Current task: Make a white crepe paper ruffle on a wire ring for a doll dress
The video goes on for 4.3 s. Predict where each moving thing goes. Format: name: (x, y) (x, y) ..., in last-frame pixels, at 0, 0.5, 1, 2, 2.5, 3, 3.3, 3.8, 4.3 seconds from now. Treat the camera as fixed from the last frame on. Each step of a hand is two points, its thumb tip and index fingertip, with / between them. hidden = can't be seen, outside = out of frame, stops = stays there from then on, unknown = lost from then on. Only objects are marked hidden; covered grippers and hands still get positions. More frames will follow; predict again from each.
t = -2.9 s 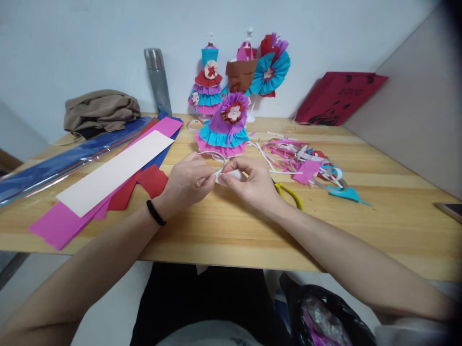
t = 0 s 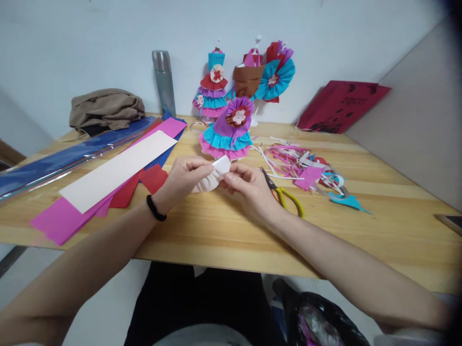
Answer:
white crepe paper ruffle on a wire ring: (215, 174) (219, 173) (219, 172) (218, 172) (227, 183) (225, 185) (220, 186) stops
left hand: (214, 169)/(212, 180) (216, 170)/(215, 182) (213, 168)/(207, 183) (211, 166)/(207, 181) (221, 178)/(217, 188) (217, 177)/(207, 189) (219, 179)/(209, 191) (218, 180)/(207, 193) (215, 178)/(206, 191)
right hand: (223, 175)/(221, 178) (225, 176)/(230, 178) (215, 185)/(219, 183) (233, 178)/(234, 195) (234, 172)/(231, 176) (227, 181)/(232, 185) (227, 188)/(230, 191) (225, 184)/(228, 190) (221, 181)/(227, 185)

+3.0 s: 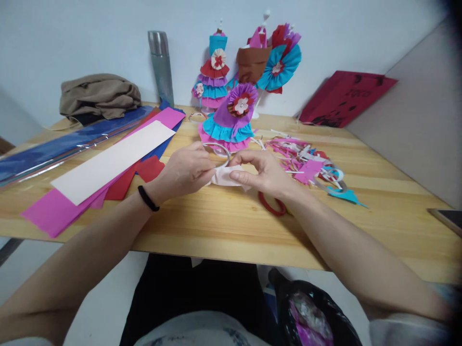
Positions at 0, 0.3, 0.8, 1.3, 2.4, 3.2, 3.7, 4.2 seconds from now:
white crepe paper ruffle on a wire ring: (224, 177) (219, 178) (220, 177) (220, 178) (216, 178) (217, 157) stops
left hand: (216, 168)/(205, 181) (218, 171)/(207, 183) (217, 172)/(206, 185) (214, 169)/(204, 183) (216, 171)/(223, 143) (228, 169)/(225, 174) (230, 174)/(224, 167) (229, 175)/(223, 185)
right hand: (227, 173)/(232, 177) (226, 180)/(229, 183) (224, 176)/(227, 182) (221, 173)/(227, 176) (221, 173)/(224, 177) (231, 159)/(235, 161) stops

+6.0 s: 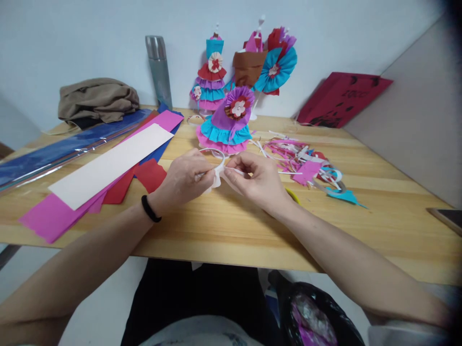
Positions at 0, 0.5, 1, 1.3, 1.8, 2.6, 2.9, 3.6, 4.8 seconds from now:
white crepe paper ruffle on a wire ring: (218, 175) (218, 175) (219, 175) (219, 176) (212, 189) (216, 192) (218, 166) (220, 160) (227, 176)
left hand: (210, 170)/(204, 183) (211, 170)/(205, 183) (216, 171)/(210, 185) (216, 174)/(208, 188) (214, 180)/(210, 189) (216, 182)/(210, 191) (205, 165)/(206, 173) (205, 162)/(207, 173) (216, 172)/(214, 179)
right hand: (227, 171)/(229, 176) (223, 173)/(225, 177) (223, 171)/(230, 172) (224, 171)/(230, 168) (224, 181)/(225, 184) (221, 178)/(221, 182) (251, 140)/(243, 147) (212, 174)/(218, 179) (235, 156)/(228, 159)

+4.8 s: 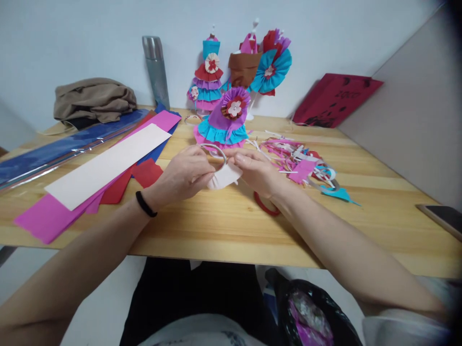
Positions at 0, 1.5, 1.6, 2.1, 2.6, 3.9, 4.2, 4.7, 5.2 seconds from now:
white crepe paper ruffle on a wire ring: (224, 175) (212, 178) (213, 178) (215, 179) (224, 184) (216, 172) (218, 162) stops
left hand: (213, 171)/(212, 179) (210, 169)/(205, 182) (212, 170)/(206, 182) (212, 171)/(208, 183) (216, 173)/(210, 187) (208, 167)/(204, 177) (208, 161)/(205, 171) stops
right hand: (231, 156)/(225, 158) (217, 177)/(219, 183) (218, 175)/(223, 180) (217, 173)/(225, 179) (218, 177)/(219, 174) (224, 173)/(230, 172) (245, 137)/(231, 153) (213, 171)/(216, 176) (227, 165)/(229, 163)

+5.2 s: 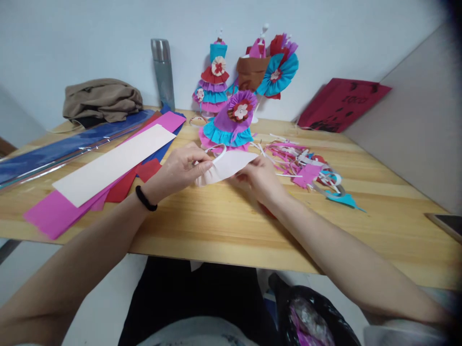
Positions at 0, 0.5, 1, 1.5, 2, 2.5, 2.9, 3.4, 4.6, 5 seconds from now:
white crepe paper ruffle on a wire ring: (224, 166) (227, 179) (222, 178) (218, 179) (220, 181) (222, 181) (221, 186) (222, 186) (223, 184) (224, 181)
left hand: (211, 164)/(209, 171) (216, 175)/(208, 184) (216, 174)/(207, 186) (215, 174)/(205, 186) (218, 174)/(208, 185) (221, 178)/(208, 189) (222, 180)/(210, 193) (218, 179)/(207, 193) (212, 175)/(205, 188) (208, 173)/(206, 184)
right hand: (232, 167)/(233, 165) (230, 171)/(234, 175) (224, 179)/(229, 183) (220, 179)/(222, 185) (221, 176)/(227, 179) (223, 176)/(228, 170) (226, 180)/(226, 181) (221, 185)/(222, 186) (217, 181)/(219, 176) (220, 178)/(218, 166)

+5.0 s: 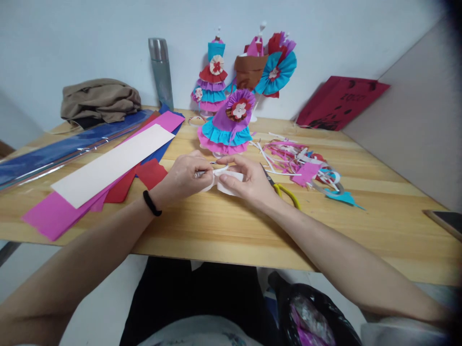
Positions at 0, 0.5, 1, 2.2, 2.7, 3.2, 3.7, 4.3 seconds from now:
white crepe paper ruffle on a wire ring: (223, 181) (225, 180) (225, 178) (220, 183) (220, 183) (219, 186) (216, 183) (216, 190)
left hand: (208, 172)/(205, 184) (210, 171)/(207, 184) (211, 172)/(206, 184) (205, 169)/(204, 179) (209, 169)/(208, 181) (212, 166)/(209, 180) (215, 170)/(208, 182) (219, 177)/(215, 187)
right hand: (219, 177)/(218, 165) (228, 167)/(222, 167) (218, 181)/(216, 174) (237, 155)/(235, 168) (237, 155)/(235, 168) (234, 159)/(231, 169) (225, 170)/(221, 169) (226, 170)/(224, 167)

